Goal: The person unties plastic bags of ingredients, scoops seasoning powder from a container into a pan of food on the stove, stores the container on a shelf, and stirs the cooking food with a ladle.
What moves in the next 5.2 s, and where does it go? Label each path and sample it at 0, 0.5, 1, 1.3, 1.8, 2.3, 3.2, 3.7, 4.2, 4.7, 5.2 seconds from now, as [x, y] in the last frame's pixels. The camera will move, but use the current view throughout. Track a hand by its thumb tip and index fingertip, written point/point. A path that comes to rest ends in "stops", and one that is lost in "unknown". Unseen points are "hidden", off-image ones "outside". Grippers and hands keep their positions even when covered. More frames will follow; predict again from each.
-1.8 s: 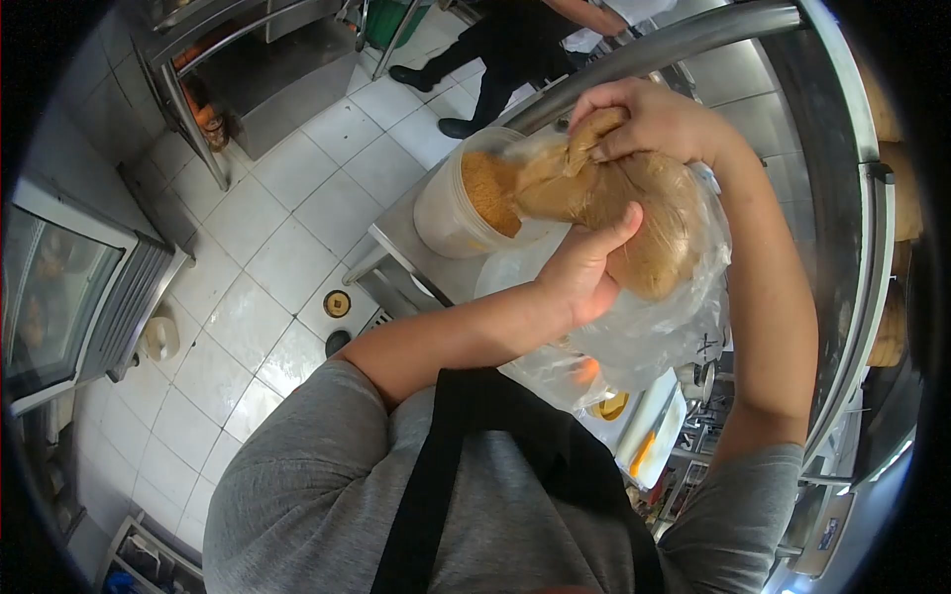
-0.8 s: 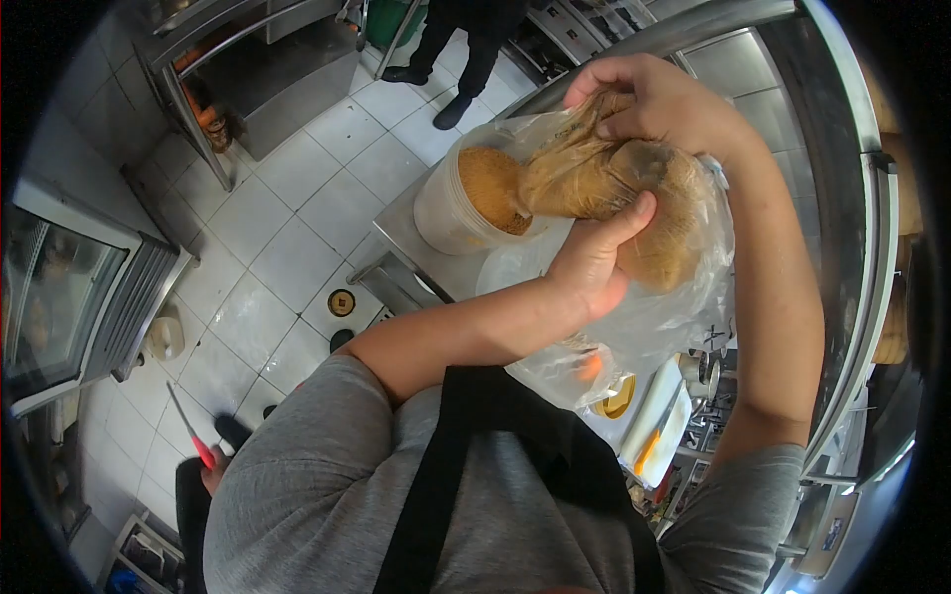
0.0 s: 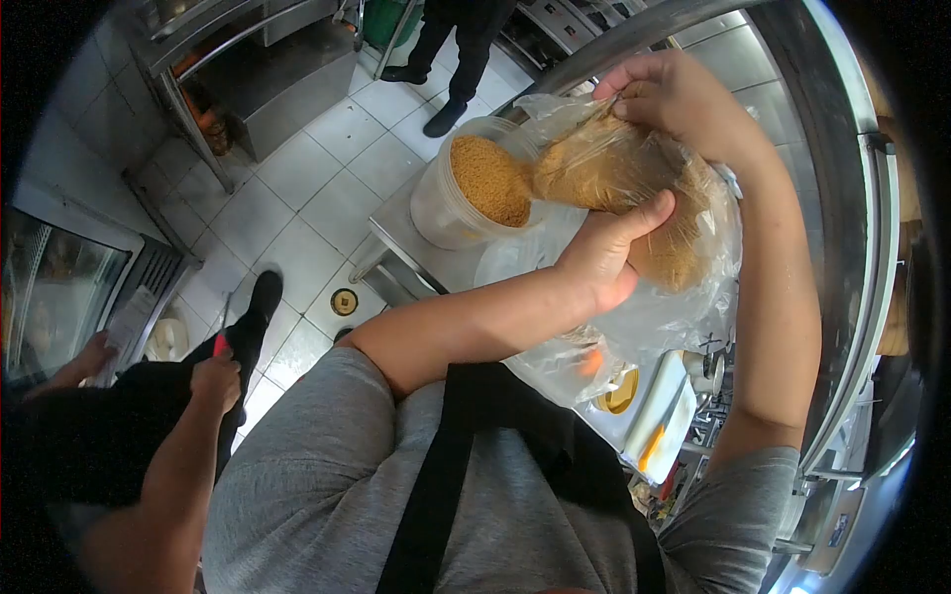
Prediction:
clear bag of yellow-brown granules: [632, 181] [636, 187] [632, 212] [631, 211] [612, 231] [593, 236] [593, 259] [602, 304] [566, 312] [557, 301] [558, 299]
translucent white plastic bag: [624, 327] [624, 327] [624, 327] [624, 327] [624, 327] [624, 327] [624, 327] [624, 327] [624, 327] [624, 327] [585, 340]
left hand: [661, 192]/[674, 178] [673, 196]/[682, 178] [662, 233]/[666, 202] [665, 234]/[670, 198] [650, 260]/[652, 220] [626, 274]/[627, 229] [596, 297]/[596, 234] [575, 327]/[603, 263] [517, 306]/[490, 275] [509, 274]/[504, 267] [516, 265]/[511, 258]
right hand: [622, 105]/[607, 98] [624, 119]/[611, 110] [651, 157]/[639, 141] [673, 158]/[650, 137] [600, 173]/[596, 144] [603, 167]/[622, 159] [639, 231]/[628, 225] [649, 296]/[648, 292] [641, 289]/[633, 294] [559, 264]/[559, 262] [567, 248]/[560, 237]

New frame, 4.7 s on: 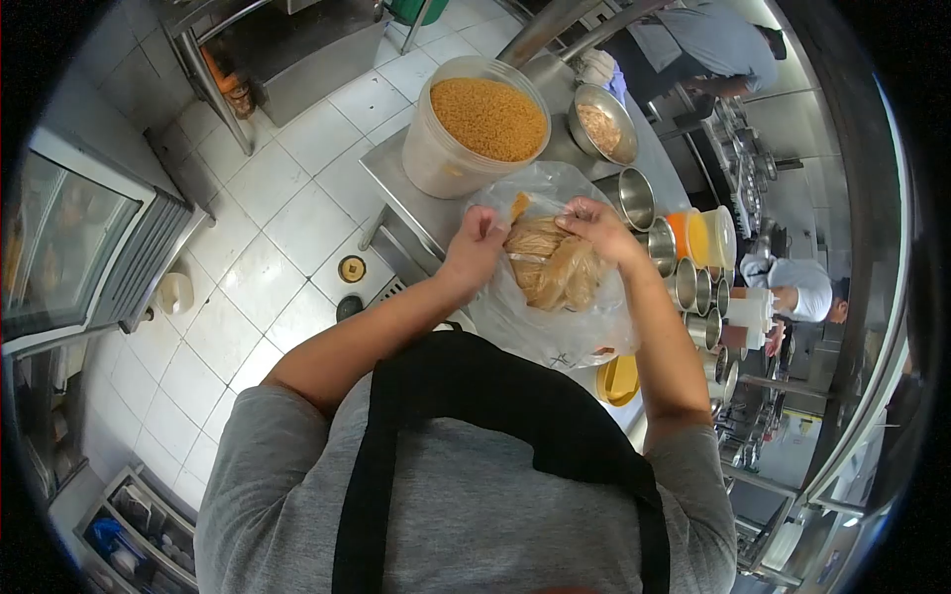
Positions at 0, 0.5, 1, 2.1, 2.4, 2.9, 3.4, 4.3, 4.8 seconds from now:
clear bag of yellow-brown granules: [554, 263] [557, 260] [562, 267] [548, 272] [544, 279] [528, 283] [523, 283] [541, 256] [543, 256]
translucent white plastic bag: [550, 290] [563, 280] [575, 285] [572, 294] [566, 306] [557, 304] [555, 285] [558, 272] [556, 281]
left hand: [503, 226]/[499, 221] [510, 217]/[509, 213] [535, 205]/[534, 194] [506, 188]/[525, 191] [492, 191]/[508, 191] [458, 199]/[483, 196] [458, 198]/[480, 195] [368, 70]/[414, 69] [550, 104]/[588, 93]
right hand: [559, 222]/[560, 221] [568, 204]/[564, 196] [571, 207]/[565, 204] [545, 212]/[528, 205] [539, 216]/[525, 205] [501, 234]/[496, 217] [487, 242]/[477, 224] [580, 215]/[580, 207] [586, 215]/[584, 202]

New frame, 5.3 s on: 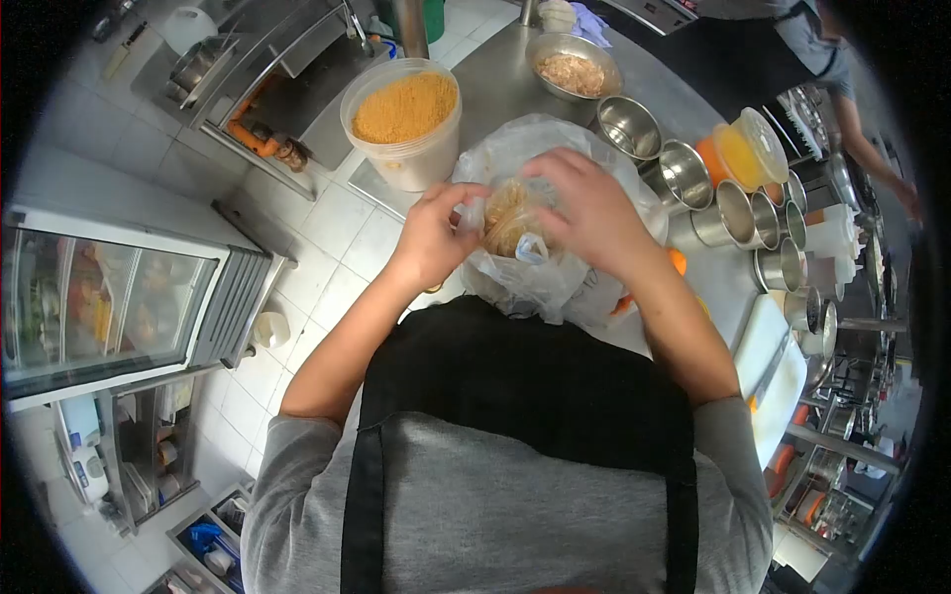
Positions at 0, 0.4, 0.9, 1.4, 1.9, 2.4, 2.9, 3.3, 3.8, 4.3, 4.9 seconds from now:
clear bag of yellow-brown granules: [511, 217] [511, 213] [563, 207] [586, 205] [559, 218] [528, 241] [520, 248] [527, 253] [499, 249] [514, 252] [509, 248]
translucent white plastic bag: [547, 245] [567, 228] stops
left hand: [474, 235]/[485, 190] [475, 236]/[481, 167] [570, 235]/[582, 180] [560, 214]/[558, 198] [518, 135]/[528, 154] [508, 170]/[506, 165] [518, 186]/[517, 195] [524, 205]/[526, 184] [503, 198]/[505, 159] [510, 200]/[516, 183] [476, 223]/[474, 226]
right hand: [549, 208]/[529, 156] [567, 206]/[552, 188] [555, 187]/[548, 175] [629, 179]/[623, 172] [587, 253]/[579, 240] [538, 177]/[536, 183] [548, 173]/[548, 166] [549, 176]/[542, 164] [524, 205]/[521, 204] [530, 191]/[527, 177] [580, 203]/[569, 211]

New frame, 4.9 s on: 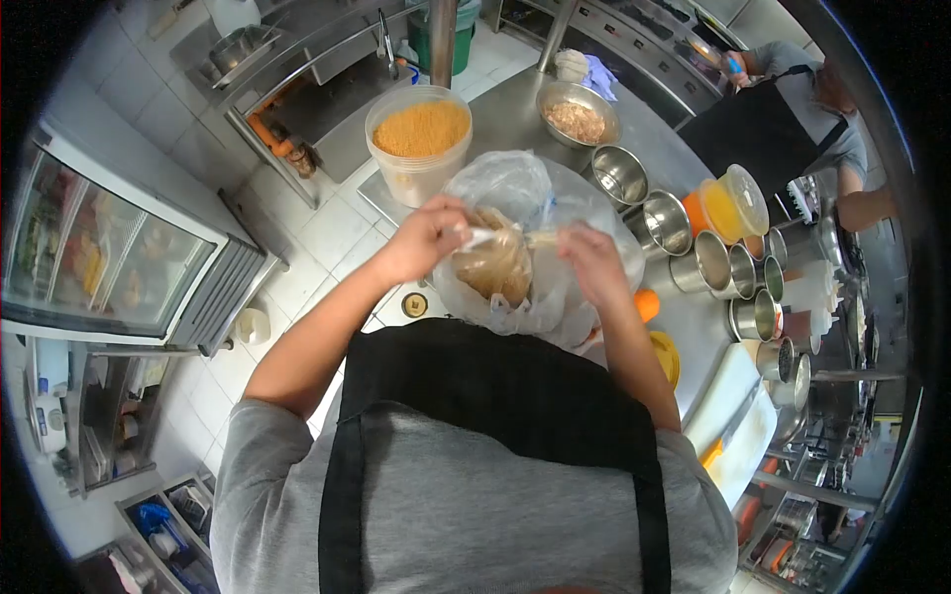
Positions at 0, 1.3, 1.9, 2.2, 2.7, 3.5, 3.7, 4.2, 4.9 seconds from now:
clear bag of yellow-brown granules: [495, 261] [501, 268] [499, 265] [498, 268] [541, 277] [538, 284] [528, 303] hidden hidden
translucent white plastic bag: [547, 255] [547, 255] [547, 255] [547, 255] [549, 244] [571, 262] [558, 272] [548, 313] [376, 306]
left hand: [468, 238]/[466, 241] [514, 235]/[513, 227] [514, 224]/[518, 221] [468, 235]/[472, 229] [499, 268]/[523, 241] [490, 255]/[491, 245] [497, 240]/[496, 239] [603, 260]/[606, 255] [394, 326]/[393, 252]
right hand: [563, 233]/[553, 240] [531, 241]/[530, 234] [528, 233]/[532, 225] [547, 273]/[544, 263] [562, 323]/[569, 273] [679, 292]/[691, 270] [651, 293]/[655, 268] [596, 288]/[609, 249] [402, 301]/[381, 268]

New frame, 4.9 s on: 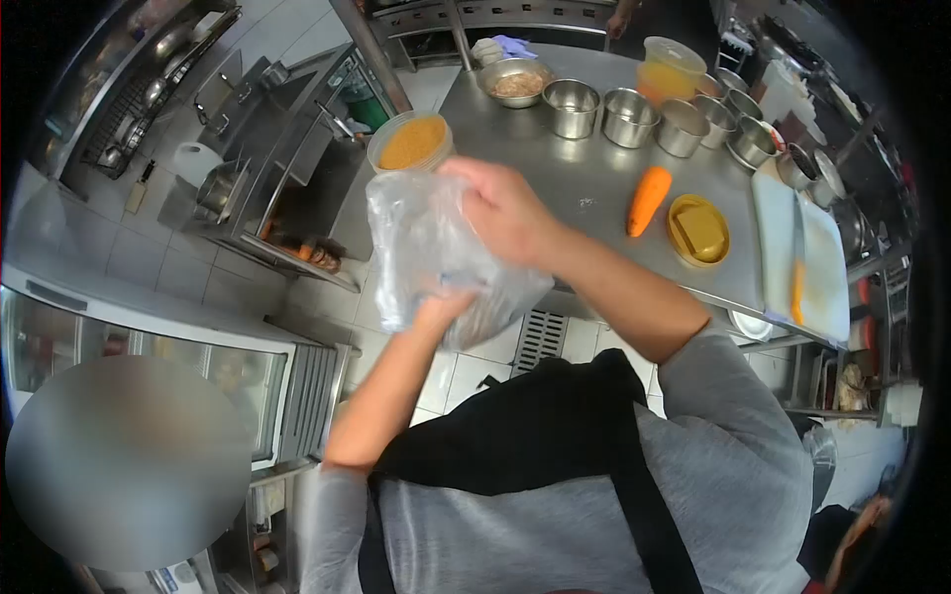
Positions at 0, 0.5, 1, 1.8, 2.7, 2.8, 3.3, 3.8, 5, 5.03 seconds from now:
translucent white plastic bag: [449, 264] [560, 161] [588, 144] [604, 159] [613, 169] [626, 168] [627, 155] [545, 155] [574, 432] [585, 468]
left hand: [468, 251]/[440, 199] [555, 157]/[538, 131] [571, 226]/[520, 160] [555, 157]/[538, 137] [563, 171]/[570, 158] [562, 170]/[569, 159] [541, 139]/[540, 138] [555, 152]/[555, 146] [577, 294]/[585, 261] [588, 329]/[601, 295]
right hand: [462, 201]/[437, 191] [587, 208]/[591, 134] [526, 176]/[519, 144] [653, 214]/[643, 206] [612, 132]/[608, 143] [546, 109]/[542, 123] [572, 160]/[576, 127] [550, 165]/[558, 153] [634, 567]/[675, 526] [649, 544]/[699, 531]

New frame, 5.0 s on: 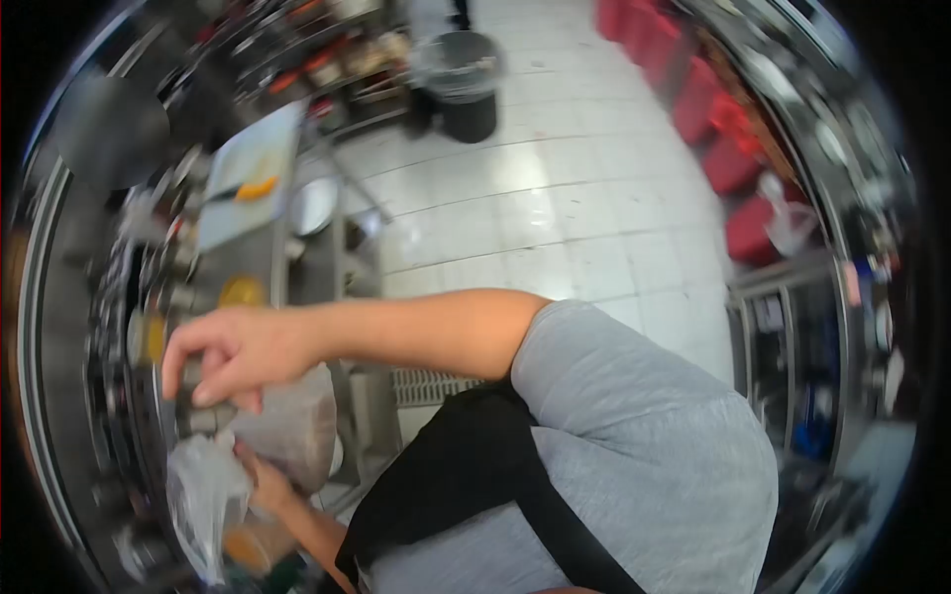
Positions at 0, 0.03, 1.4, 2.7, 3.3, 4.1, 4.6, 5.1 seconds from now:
translucent white plastic bag: [267, 443] [284, 425] [741, 252] [747, 203] [749, 205] [748, 135] hidden hidden
bin lid stacked with red fabric bags: hidden hidden [736, 109] [724, 120] [714, 124] [675, 95] [714, 104] [720, 123]
left hand: [241, 440]/[229, 434] [257, 427]/[241, 419] [711, 131]/[705, 137] [710, 116]/[709, 124] [677, 96]/[677, 106] [639, 60]/[636, 71] [655, 76]/[653, 88] [690, 104]/[689, 116]
right hand: [218, 417]/[195, 400] [281, 358]/[244, 328] [745, 258]/[744, 260] [749, 204]/[748, 206] [754, 210]/[752, 211] [754, 142]/[755, 143] [741, 138]/[734, 144] [723, 163]/[721, 170]

